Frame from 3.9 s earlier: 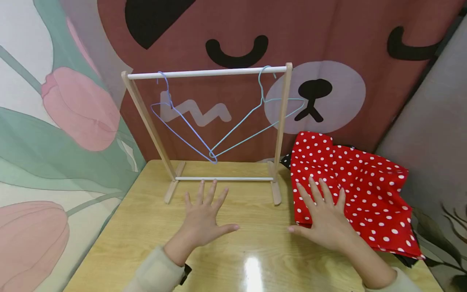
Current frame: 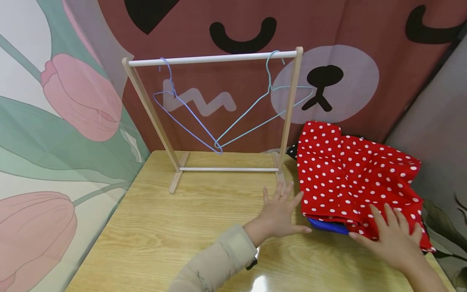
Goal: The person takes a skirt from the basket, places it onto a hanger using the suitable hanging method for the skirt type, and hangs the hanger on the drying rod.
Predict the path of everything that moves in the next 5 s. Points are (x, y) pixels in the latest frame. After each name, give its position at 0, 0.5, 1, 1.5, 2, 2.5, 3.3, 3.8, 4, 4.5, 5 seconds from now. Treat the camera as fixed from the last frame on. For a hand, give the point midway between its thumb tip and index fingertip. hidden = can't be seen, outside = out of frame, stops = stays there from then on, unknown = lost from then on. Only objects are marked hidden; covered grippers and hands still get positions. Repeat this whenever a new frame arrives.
right hand: (367, 219) (372, 221) (379, 223) (386, 225) (392, 224) (397, 227) (412, 233) (418, 237) (418, 238) (417, 235) (416, 233)

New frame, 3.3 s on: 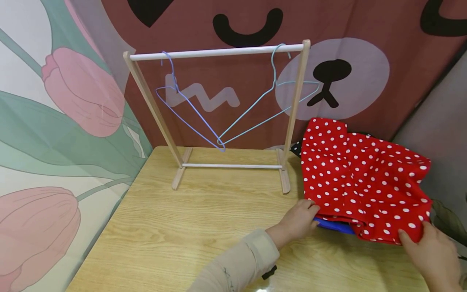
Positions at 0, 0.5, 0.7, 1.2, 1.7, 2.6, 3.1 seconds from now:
left hand: (321, 216) (317, 212) (316, 211) (313, 207) (312, 206) (308, 200) (305, 196)
right hand: (419, 235) (425, 239) (426, 240) (425, 237) (424, 235) (417, 224) (411, 219)

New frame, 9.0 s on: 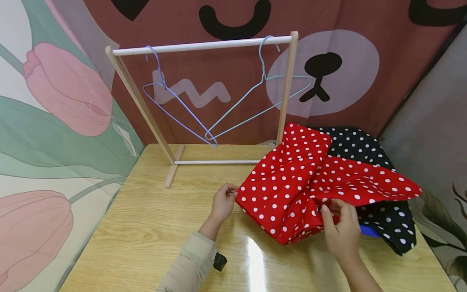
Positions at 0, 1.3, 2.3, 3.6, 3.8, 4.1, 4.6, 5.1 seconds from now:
red polka dot skirt: (309, 183) (309, 183) (303, 189) (285, 185) (285, 186) (289, 187) (291, 187) (293, 187)
left hand: (239, 192) (240, 194) (239, 182) (220, 162) (217, 164) (218, 171) (219, 178) (220, 182)
right hand: (331, 204) (365, 195) (380, 181) (342, 183) (334, 190) (323, 199) (312, 198) (308, 200)

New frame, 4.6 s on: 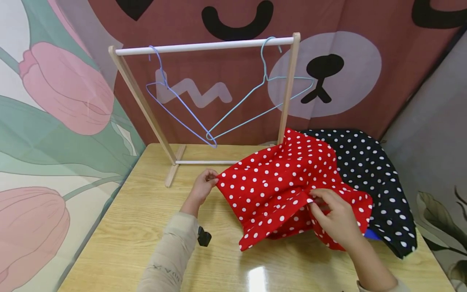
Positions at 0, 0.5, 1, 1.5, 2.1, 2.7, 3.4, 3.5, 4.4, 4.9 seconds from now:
red polka dot skirt: (292, 188) (294, 189) (295, 190) (295, 191) (295, 192) (294, 193) (294, 192) (293, 191) (277, 193) (277, 198)
left hand: (220, 178) (221, 183) (223, 189) (225, 197) (228, 198) (230, 197) (228, 190) (227, 186) (211, 162) (210, 168)
right hand: (312, 200) (309, 202) (307, 205) (309, 212) (315, 214) (332, 198) (338, 199) (340, 199) (322, 205) (308, 213)

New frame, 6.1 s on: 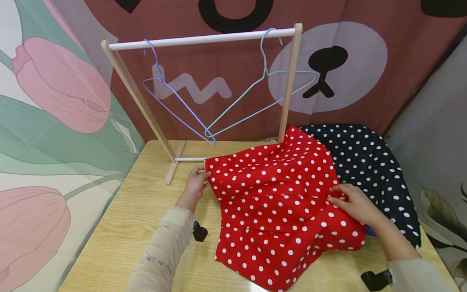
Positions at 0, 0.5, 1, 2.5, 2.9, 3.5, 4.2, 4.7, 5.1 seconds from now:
red polka dot skirt: (279, 204) (281, 204) (280, 204) (245, 210) (240, 212) (240, 213) (241, 216) (242, 218) (239, 212)
blue plastic basket: (370, 231) (370, 231) (370, 231) (370, 231) (370, 231) (370, 231) (370, 231) (370, 231) (290, 207)
left hand: (210, 171) (210, 170) (208, 164) (190, 161) (192, 163) (195, 166) (202, 172) (203, 182) (199, 183)
right hand: (332, 195) (342, 183) unknown

